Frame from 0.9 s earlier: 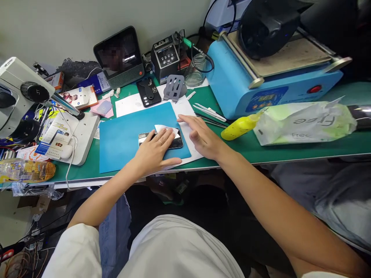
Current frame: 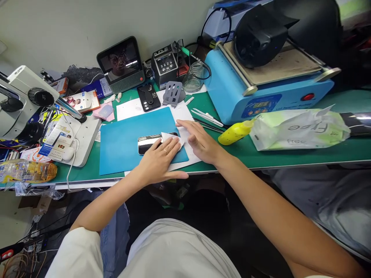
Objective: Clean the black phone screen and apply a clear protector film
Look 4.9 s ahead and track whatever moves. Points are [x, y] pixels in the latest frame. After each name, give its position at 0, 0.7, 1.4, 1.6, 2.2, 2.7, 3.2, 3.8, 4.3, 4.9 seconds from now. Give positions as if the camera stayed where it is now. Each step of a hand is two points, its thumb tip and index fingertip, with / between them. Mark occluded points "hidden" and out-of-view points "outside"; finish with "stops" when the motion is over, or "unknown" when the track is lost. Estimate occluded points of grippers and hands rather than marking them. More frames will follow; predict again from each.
white cleaning wipe: [172, 140] [173, 143] [170, 146] [174, 147] [169, 151] [167, 151] [171, 152] [171, 150] [177, 152] [174, 149]
left hand: [190, 177]/[181, 142] [173, 138]/[174, 137] [171, 143]/[169, 146] [172, 144]/[170, 147] [167, 148]/[166, 152] [168, 148]/[167, 152] [170, 148]/[168, 151] [170, 147]/[169, 150] stops

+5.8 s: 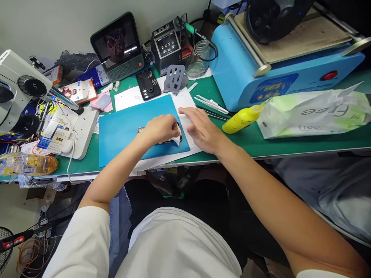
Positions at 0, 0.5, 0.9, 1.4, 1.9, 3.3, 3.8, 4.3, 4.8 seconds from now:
white cleaning wipe: [177, 137] [162, 130] [137, 138] [137, 132] [168, 124] [131, 125] hidden hidden hidden
left hand: [173, 133]/[172, 136] [162, 129]/[160, 130] [138, 135]/[135, 138] [140, 132]/[134, 132] [173, 126]/[164, 123] [126, 129]/[133, 125] [148, 153]/[142, 127] [144, 148]/[142, 133] [146, 145]/[142, 133]
right hand: [188, 128]/[173, 109] [193, 127]/[176, 107] [189, 128]/[174, 110] [189, 128]/[174, 110] [190, 129]/[174, 111] [177, 131]/[170, 116] [143, 132]/[139, 133] [146, 131]/[140, 133] [134, 139]/[141, 132]

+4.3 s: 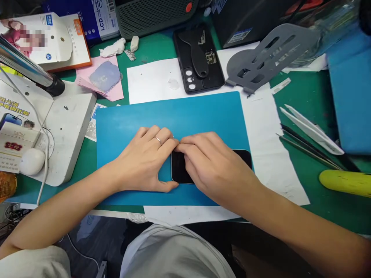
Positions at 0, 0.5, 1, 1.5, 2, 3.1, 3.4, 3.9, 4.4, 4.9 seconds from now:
clear black-edged screen protector: [212, 167] [212, 167] [212, 167] [212, 167] [212, 167] [214, 166] [216, 163] [219, 163] [225, 160] [216, 141]
left hand: [176, 180]/[175, 152] [181, 178]/[175, 152] [182, 182]/[175, 154] [183, 184]/[178, 153] [186, 190]/[179, 154] [181, 184]/[180, 153] [181, 181]/[179, 150] [180, 182]/[182, 150] [189, 173]/[178, 148] [182, 145]/[176, 146]
right hand: [189, 155]/[172, 154] [167, 169]/[174, 151] [156, 198]/[172, 148] [156, 193]/[172, 147] [157, 195]/[168, 148] [252, 202]/[236, 136] [364, 195]/[251, 130] outside/[251, 138] outside/[251, 143] [291, 146]/[259, 130]

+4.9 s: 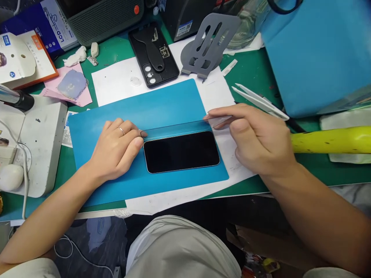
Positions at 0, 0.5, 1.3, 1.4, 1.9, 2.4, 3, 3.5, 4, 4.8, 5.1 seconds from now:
white cleaning wipe: hidden [132, 134] [151, 146] [148, 142] [148, 143] [196, 137] [209, 128] [210, 129] [208, 132] [198, 130] [190, 137]
clear black-edged screen protector: [179, 130] [174, 119] stops
left hand: [142, 139]/[146, 141] [131, 135]/[138, 124] [153, 165]/[154, 155] [152, 164]/[151, 155] [153, 164]/[152, 154] [202, 205]/[215, 150] [217, 209]/[224, 140] [220, 211]/[222, 140] [215, 192]/[221, 142] [200, 180]/[211, 140] [195, 185]/[207, 147]
right hand: [228, 123]/[205, 114] [235, 126]/[240, 80] [241, 125]/[231, 87] [243, 126]/[232, 86] [252, 124]/[232, 86] [284, 124]/[236, 82] [290, 125]/[232, 84] [282, 126]/[243, 78] [287, 127]/[235, 82] [285, 129]/[239, 80] [283, 121]/[237, 79]

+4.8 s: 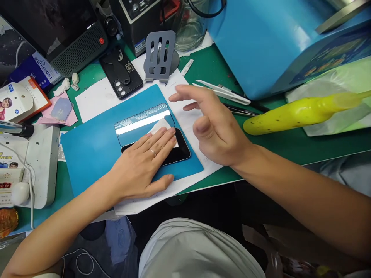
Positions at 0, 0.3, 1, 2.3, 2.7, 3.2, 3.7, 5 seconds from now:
white cleaning wipe: [164, 132] [159, 140] [183, 144] [136, 165] [145, 161] [138, 160] [140, 157] [145, 145]
left hand: [173, 177]/[178, 139] [170, 182]/[176, 146] [190, 193]/[196, 155] [168, 194]/[153, 161] [174, 194]/[147, 156] [167, 185]/[140, 152] [170, 181]/[144, 148] [178, 170]/[172, 141]
right hand: [196, 126]/[166, 92] [198, 118]/[171, 89] [206, 122]/[172, 92] [186, 141]/[160, 116] [189, 140]/[165, 116] [174, 198]/[146, 194] unknown

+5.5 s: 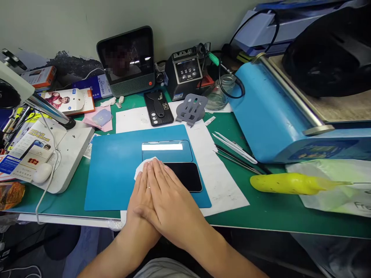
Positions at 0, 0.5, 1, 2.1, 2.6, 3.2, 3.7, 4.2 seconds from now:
white cleaning wipe: [146, 168] [141, 178] [140, 182] [182, 171] [143, 167] [166, 179] [178, 169] [140, 169]
left hand: [166, 194]/[167, 168] [158, 203]/[161, 176] [162, 209]/[161, 181] [209, 203]/[206, 171] [166, 196]/[164, 167] [191, 212]/[189, 181] [207, 200]/[207, 170] [163, 199]/[161, 169]
right hand: [130, 209]/[144, 166] [124, 222]/[139, 176] [128, 231]/[141, 181] [180, 205]/[186, 166] [129, 204]/[145, 164] [154, 227]/[169, 177] [174, 198]/[185, 161] [124, 202]/[142, 165]

